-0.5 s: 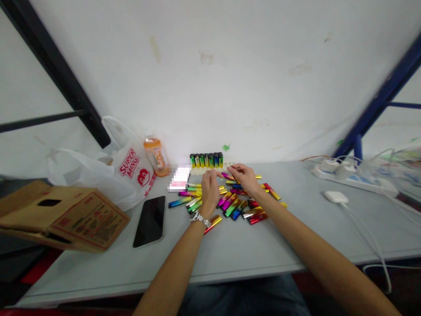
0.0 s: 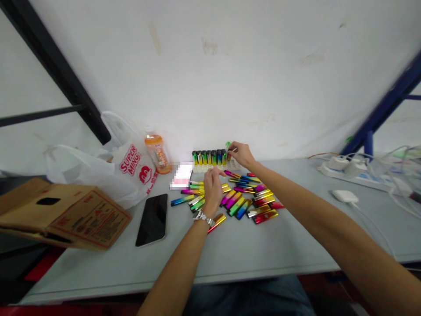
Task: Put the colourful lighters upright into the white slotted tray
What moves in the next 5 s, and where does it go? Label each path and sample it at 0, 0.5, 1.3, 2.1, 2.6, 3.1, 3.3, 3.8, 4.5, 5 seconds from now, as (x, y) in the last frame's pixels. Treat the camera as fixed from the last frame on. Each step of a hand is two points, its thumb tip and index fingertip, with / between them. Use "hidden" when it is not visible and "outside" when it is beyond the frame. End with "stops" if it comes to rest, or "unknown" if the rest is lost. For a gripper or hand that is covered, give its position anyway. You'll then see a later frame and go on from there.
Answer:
magenta and gold lighter: (232, 175) (232, 175) (231, 174) (231, 175) (227, 180) (228, 178) (227, 179) (230, 182) (236, 158) (227, 156)
left hand: (214, 169)/(225, 177) (214, 168)/(225, 177) (213, 167)/(224, 177) (221, 164)/(233, 177) (222, 172)/(226, 184) (223, 164)/(229, 180) (222, 165)/(226, 185) unknown
right hand: (230, 152)/(228, 151) (230, 152)/(227, 151) (229, 175)/(233, 173) (224, 179)/(224, 174) (232, 177)/(231, 171) (234, 175)/(231, 172) (233, 176)/(230, 175) (231, 180)/(229, 173) (235, 153)/(239, 152) (226, 153)/(227, 154)

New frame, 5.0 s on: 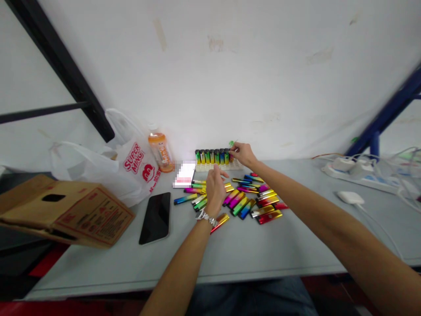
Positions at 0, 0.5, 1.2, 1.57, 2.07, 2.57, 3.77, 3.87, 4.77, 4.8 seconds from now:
blue and gold lighter: hidden hidden (236, 174) (236, 171) (237, 172) hidden (232, 179) (233, 179) (245, 161) (244, 160)
left hand: (215, 165)/(227, 178) (216, 165)/(229, 178) (220, 167)/(228, 177) (238, 178)/(232, 168) (237, 168)/(236, 168) unknown
right hand: (230, 153)/(231, 153) (233, 156)/(231, 150) (236, 180)/(238, 177) (236, 165)/(239, 168) (240, 172)/(237, 180) (246, 166)/(244, 182) (244, 169)/(241, 186) (243, 170)/(242, 185) (244, 160)/(245, 158) (244, 158)/(245, 155)

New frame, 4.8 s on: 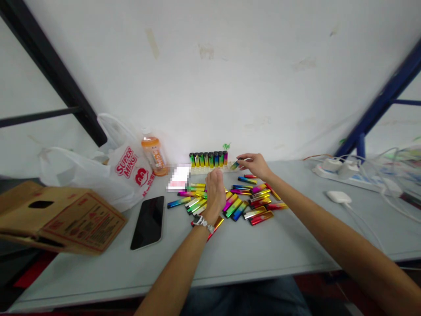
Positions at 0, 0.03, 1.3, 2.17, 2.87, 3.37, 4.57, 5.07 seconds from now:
blue and gold lighter: (236, 164) (235, 162) (232, 156) stops
blue and gold lighter: (246, 180) (246, 180) (244, 178) (248, 170) (246, 176) (245, 181) (238, 158) (236, 156)
left hand: (219, 173)/(225, 172) (218, 173)/(225, 172) (221, 173)/(231, 178) (215, 172)/(225, 174) (223, 174)/(233, 181) stops
right hand: (236, 162)/(237, 160) (236, 161)/(237, 158) (243, 175)/(240, 171) (247, 159)/(239, 165) unknown

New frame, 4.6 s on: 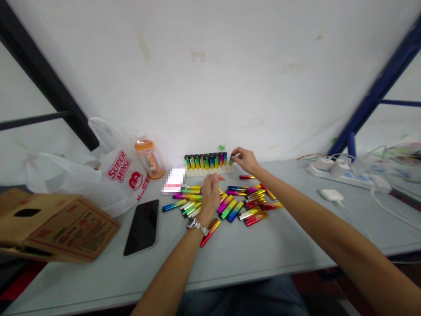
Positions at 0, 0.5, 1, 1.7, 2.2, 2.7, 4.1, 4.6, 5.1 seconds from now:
blue and gold lighter: (237, 189) (237, 189) (237, 189) (235, 187) (228, 170) (234, 184) hidden (227, 158) (224, 159)
left hand: (214, 174)/(224, 181) (214, 174)/(224, 182) (215, 174)/(225, 182) (213, 174)/(223, 181) (205, 172)/(214, 173) (209, 172)/(217, 174) (213, 175)/(223, 179) stops
right hand: (233, 158)/(232, 156) (232, 156)/(229, 154) (235, 163)/(228, 151) (235, 191)/(235, 189) (224, 168)/(225, 167) (224, 179)/(228, 189) unknown

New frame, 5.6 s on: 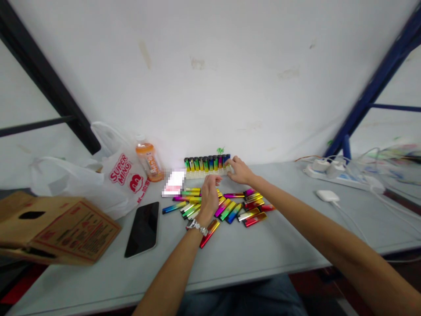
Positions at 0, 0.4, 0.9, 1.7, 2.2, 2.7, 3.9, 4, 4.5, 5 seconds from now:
magenta and gold lighter: (234, 196) (232, 194) (226, 177) (238, 182) (239, 181) (235, 178) (229, 161) stops
red and gold lighter: (247, 179) (247, 179) (247, 179) (247, 179) (247, 179) (247, 179) (247, 179) (247, 179) (241, 178) (236, 176)
left hand: (211, 177)/(222, 180) (212, 178)/(222, 181) (203, 174)/(215, 177) (207, 175)/(221, 182) (207, 175)/(220, 182) (208, 175)/(220, 182) (210, 176)/(223, 185) stops
right hand: (229, 173)/(225, 165) (231, 198)/(231, 192) (228, 169)/(226, 173) (231, 179)/(234, 188) (232, 179)/(235, 188) (228, 178)/(227, 179) (231, 159)/(229, 158) (231, 158)/(228, 158) (238, 172)/(232, 161) (234, 182)/(232, 180)

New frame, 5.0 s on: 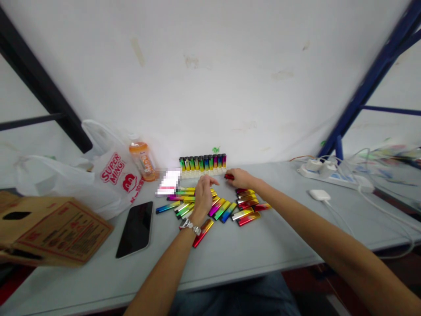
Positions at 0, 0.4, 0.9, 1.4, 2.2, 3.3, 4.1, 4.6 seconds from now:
red and gold lighter: (230, 176) (221, 178) (225, 183) (226, 184) (223, 173) (215, 163) stops
pile of colourful lighters: (219, 206) (219, 206) (219, 206) (219, 206) (219, 206) (219, 206) (214, 208) (199, 198)
left hand: (206, 175)/(218, 185) (200, 175)/(212, 182) (201, 176)/(213, 182) (204, 174)/(217, 186) (203, 175)/(216, 186) (203, 175)/(216, 187) (260, 214)/(254, 197) (236, 199)/(233, 188)
right hand: (229, 182)/(227, 180) (213, 174)/(216, 184) (219, 182)/(222, 191) (218, 181)/(222, 191) (218, 175)/(220, 175) (217, 162)/(214, 159) (249, 191)/(244, 187) (228, 183)/(226, 181)

